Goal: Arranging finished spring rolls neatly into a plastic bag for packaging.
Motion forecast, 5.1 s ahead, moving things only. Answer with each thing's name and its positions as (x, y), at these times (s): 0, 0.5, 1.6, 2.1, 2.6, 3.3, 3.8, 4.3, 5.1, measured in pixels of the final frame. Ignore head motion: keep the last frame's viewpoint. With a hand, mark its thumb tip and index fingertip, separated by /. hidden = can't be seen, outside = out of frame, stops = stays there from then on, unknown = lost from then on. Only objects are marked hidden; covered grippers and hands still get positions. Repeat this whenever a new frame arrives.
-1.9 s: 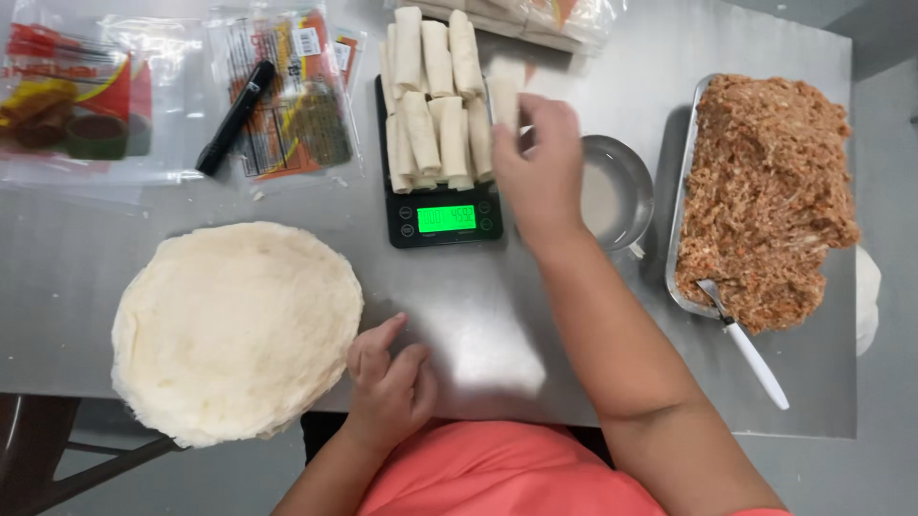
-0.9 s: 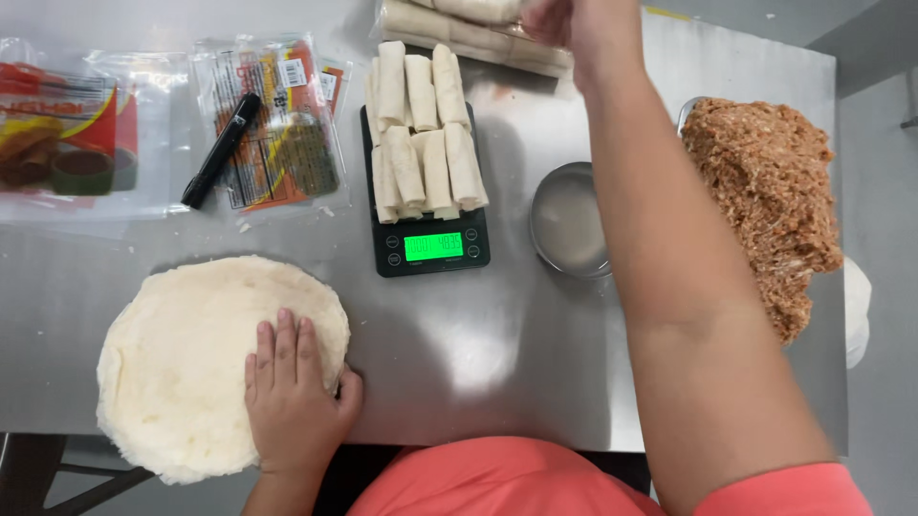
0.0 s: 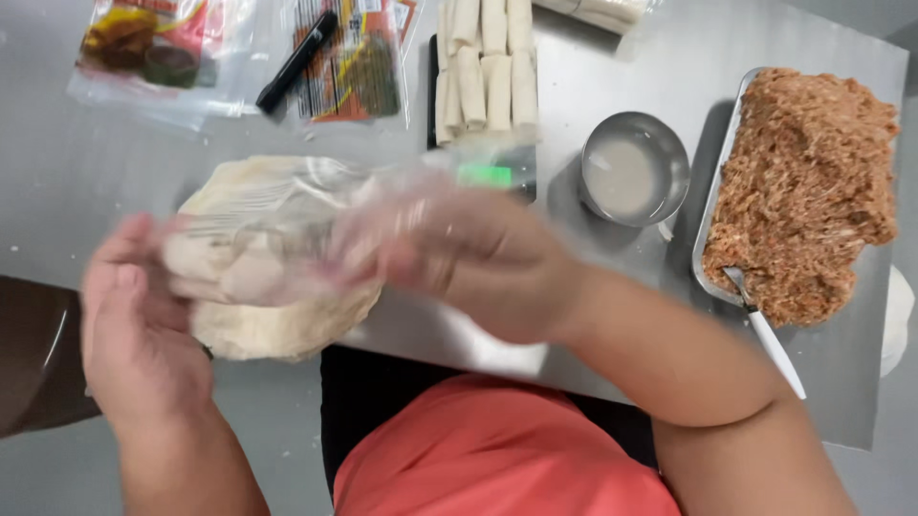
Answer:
clear plastic bag of spring rolls: (294, 236) (307, 271) (296, 271) (306, 254) (305, 256) (285, 249) stops
bunch of spring rolls: (483, 95) (483, 95) (483, 95) (483, 95) (483, 95) (501, 96) (585, 262) (594, 260) (594, 260)
small bundle of spring rolls: hidden hidden hidden hidden hidden hidden hidden (601, 289) (549, 351)
left hand: (140, 286)/(142, 235) (467, 354)/(447, 329) (432, 340)/(421, 331) (207, 247)/(184, 216) (340, 268)/(278, 203) (514, 138)/(452, 102) (560, 281)/(536, 263) (534, 304)/(515, 270) (569, 368)/(584, 338)
right hand: (392, 260)/(344, 279) (474, 331)/(447, 322) (357, 295)/(344, 285) (340, 317)/(332, 303) (457, 334)/(454, 320) (510, 159)/(540, 88) (581, 329)/(615, 252) (600, 316)/(623, 266) (566, 378)/(573, 352)

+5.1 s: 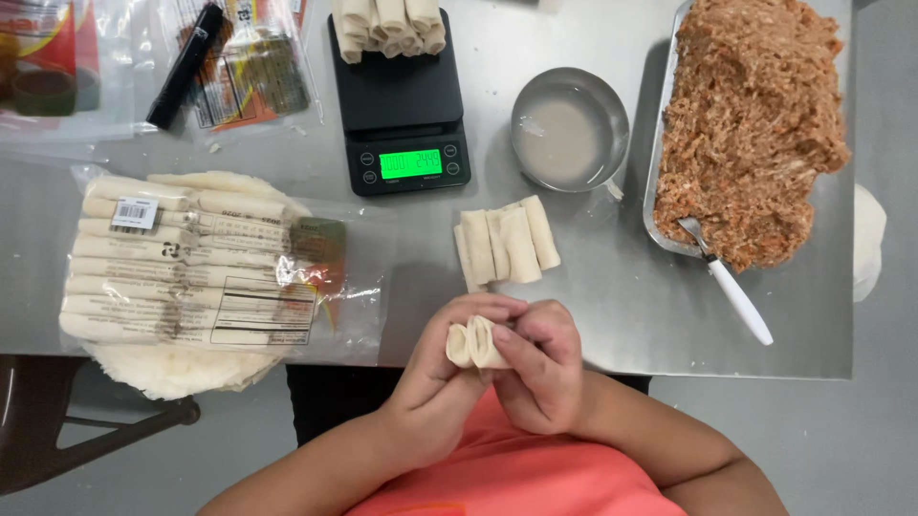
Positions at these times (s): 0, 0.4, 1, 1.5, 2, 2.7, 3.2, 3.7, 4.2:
small bundle of spring rolls: (475, 344) (502, 329) (501, 313) (569, 298) (519, 317) (500, 341) (477, 329) (477, 325) (342, 285)
single spring roll: hidden hidden (478, 272) (477, 323) (515, 353) (498, 358) (478, 355) (475, 348) hidden
single spring roll: hidden hidden hidden (473, 253) (473, 253) (475, 294) (474, 305) (480, 299) hidden
left hand: (493, 362)/(504, 327) (495, 363)/(483, 320) (472, 263)/(492, 251) (456, 355)/(465, 319) (496, 362)/(495, 351) (457, 320)/(448, 303) (463, 309)/(481, 279) (361, 340)/(348, 323) (348, 348)/(338, 368)
right hand: (505, 367)/(499, 342) (502, 378)/(505, 305) (497, 338)/(503, 307) (563, 324)/(575, 291) (521, 347)/(520, 305) (495, 377)/(501, 325) (478, 369)/(481, 306) (480, 369)/(487, 304) (328, 317)/(299, 272)

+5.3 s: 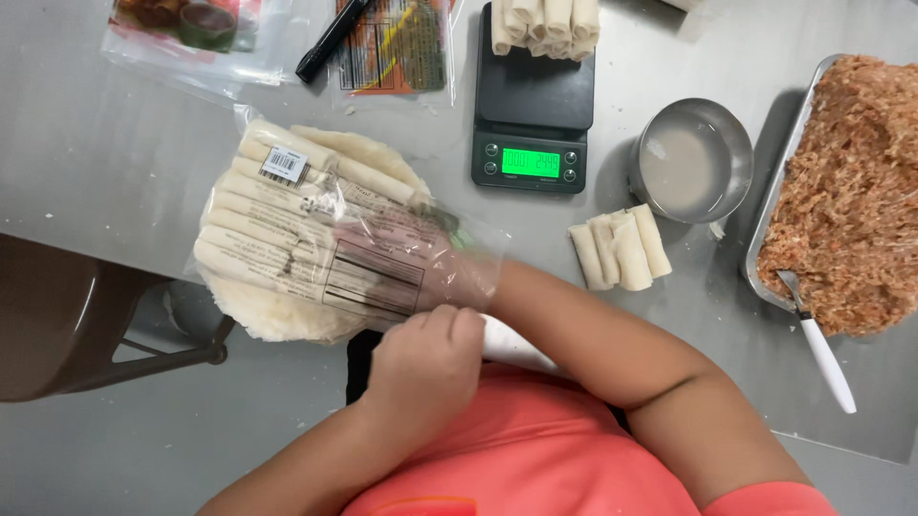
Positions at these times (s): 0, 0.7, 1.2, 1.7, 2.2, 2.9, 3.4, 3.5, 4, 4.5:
small bundle of spring rolls: hidden hidden hidden (552, 299) (571, 312) (622, 335) (622, 346) (635, 355) (602, 345) (585, 343)
single spring roll: hidden hidden hidden hidden hidden hidden hidden hidden (592, 282) (591, 318)
left hand: (462, 345)/(460, 355) (284, 263)/(280, 206) (564, 311)/(564, 268) (567, 323)/(558, 272) (567, 313)/(582, 284) (622, 348)/(632, 286) (647, 401)/(652, 319) (667, 389)/(668, 349) (571, 283)/(572, 272) (579, 331)/(578, 325)
right hand: (375, 301)/(345, 250) (385, 298)/(360, 258) (618, 297)/(656, 254) (623, 312)/(633, 286) (617, 331)/(632, 290) (643, 375)/(641, 337) (631, 378)/(635, 345) (642, 396)/(668, 340) (601, 366)/(603, 333) (576, 362)/(584, 331)

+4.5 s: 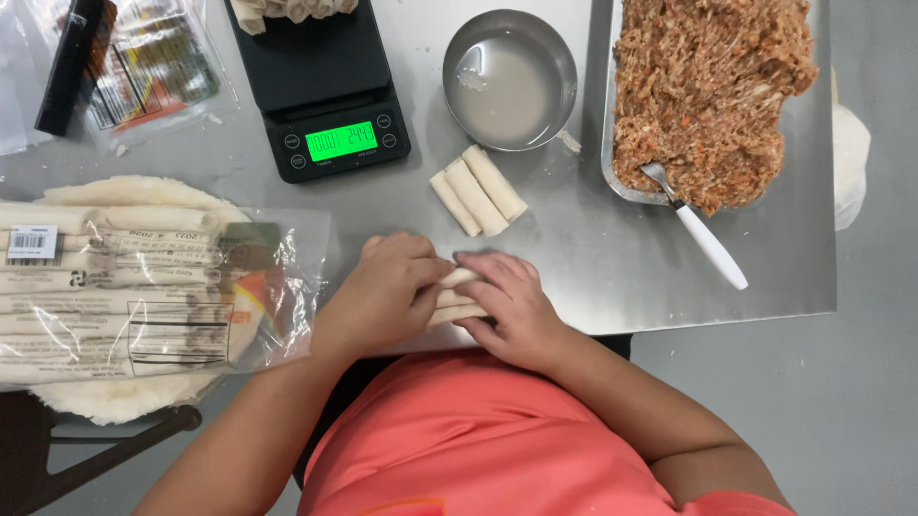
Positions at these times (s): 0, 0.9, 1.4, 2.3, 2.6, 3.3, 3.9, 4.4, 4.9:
clear plastic bag of spring rolls: (146, 294) (146, 294) (146, 294) (156, 287) (163, 282) (161, 287) (160, 288) (189, 276) (146, 284)
small bundle of spring rolls: (459, 305) (484, 315) (469, 318) (398, 326) (274, 305) (197, 253) (169, 250) (177, 243) (169, 240)
single spring roll: (456, 278) (480, 294) (463, 298) hidden hidden hidden hidden hidden hidden
single spring roll: hidden (459, 254) (444, 259) (377, 296) hidden hidden hidden hidden hidden
left hand: (443, 297)/(445, 290) (446, 286)/(452, 269) (418, 294)/(418, 259) (285, 347)/(262, 388) (310, 351)/(303, 367) (287, 253)/(281, 258) (296, 253)/(295, 252) (85, 272)/(65, 215) (325, 262)/(186, 172)
right hand: (456, 328)/(454, 293) (486, 346)/(483, 294) (472, 349)/(469, 298) (418, 362)/(385, 293) (302, 356)/(275, 297) (246, 283)/(235, 229) (221, 296)/(202, 214) (235, 276)/(201, 215) (233, 256)/(215, 232)

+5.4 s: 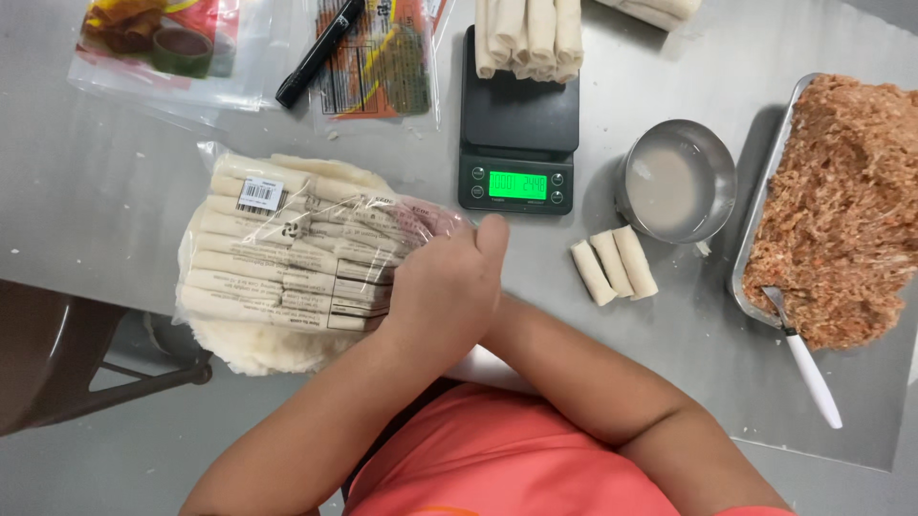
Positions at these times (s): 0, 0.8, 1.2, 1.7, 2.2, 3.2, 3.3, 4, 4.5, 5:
clear plastic bag of spring rolls: (308, 251) (311, 257) (315, 263) (322, 259) (323, 255) (328, 257) (328, 255) (321, 257) (306, 256) (313, 264)
left hand: (479, 261)/(484, 257) (492, 272)/(499, 280) (492, 287)/(500, 294) (492, 304)/(499, 310) (472, 350)/(430, 260) (455, 384)/(469, 368) (434, 387)/(429, 372) (333, 254)/(305, 198) (390, 276)/(356, 211) (579, 314)/(579, 299)
right hand: (428, 271)/(411, 242) (467, 284)/(460, 261) (452, 297)/(448, 271) (423, 312)/(419, 285) (413, 300)/(405, 273) (410, 225)/(341, 255) (374, 327)/(360, 294) (406, 291)/(380, 284) (487, 346)/(479, 344) (597, 351)/(610, 322)

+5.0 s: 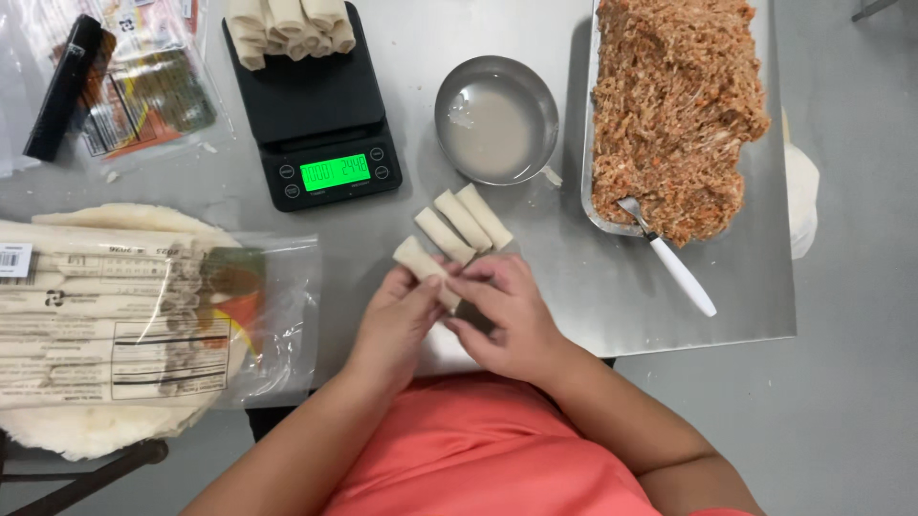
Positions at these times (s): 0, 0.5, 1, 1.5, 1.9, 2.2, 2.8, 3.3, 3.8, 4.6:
clear plastic bag of spring rolls: (143, 315) (143, 315) (143, 315) (143, 315) (143, 315) (143, 315) (143, 315) (143, 315) (143, 315) (127, 306)
small bundle of spring rolls: (426, 272) (414, 300) (432, 327) (458, 311) (491, 347) (471, 306) (461, 324) (457, 320) (469, 323) (419, 296)
single spring roll: (485, 215) (503, 245) (443, 331) (460, 303) (492, 340) (471, 296) (464, 316) (459, 313) (467, 323) (421, 303)
single spring roll: (443, 236) (443, 236) (443, 236) (443, 236) (443, 236) (443, 236) (454, 264) (448, 297) (468, 306) (417, 286)
single spring roll: (463, 221) (463, 221) (463, 221) (463, 221) (463, 221) (463, 221) (463, 221) (463, 221) (477, 263) (411, 270)
left hand: (437, 282)/(441, 267) (422, 312)/(428, 282) (453, 381)/(449, 314) (438, 347)/(433, 305) (475, 374)/(490, 333) (421, 293)/(437, 260) (447, 287)/(454, 262) (440, 306)/(439, 298) (455, 286)/(462, 266) (281, 394)/(268, 408)
right hand: (456, 316)/(456, 283) (512, 264)/(512, 241) (473, 372)/(458, 330) (468, 345)/(468, 301) (509, 339)/(476, 330) (479, 341)/(479, 293) (461, 349)/(462, 312) (449, 341)/(454, 305) (471, 353)/(470, 305) (434, 334)/(418, 282)

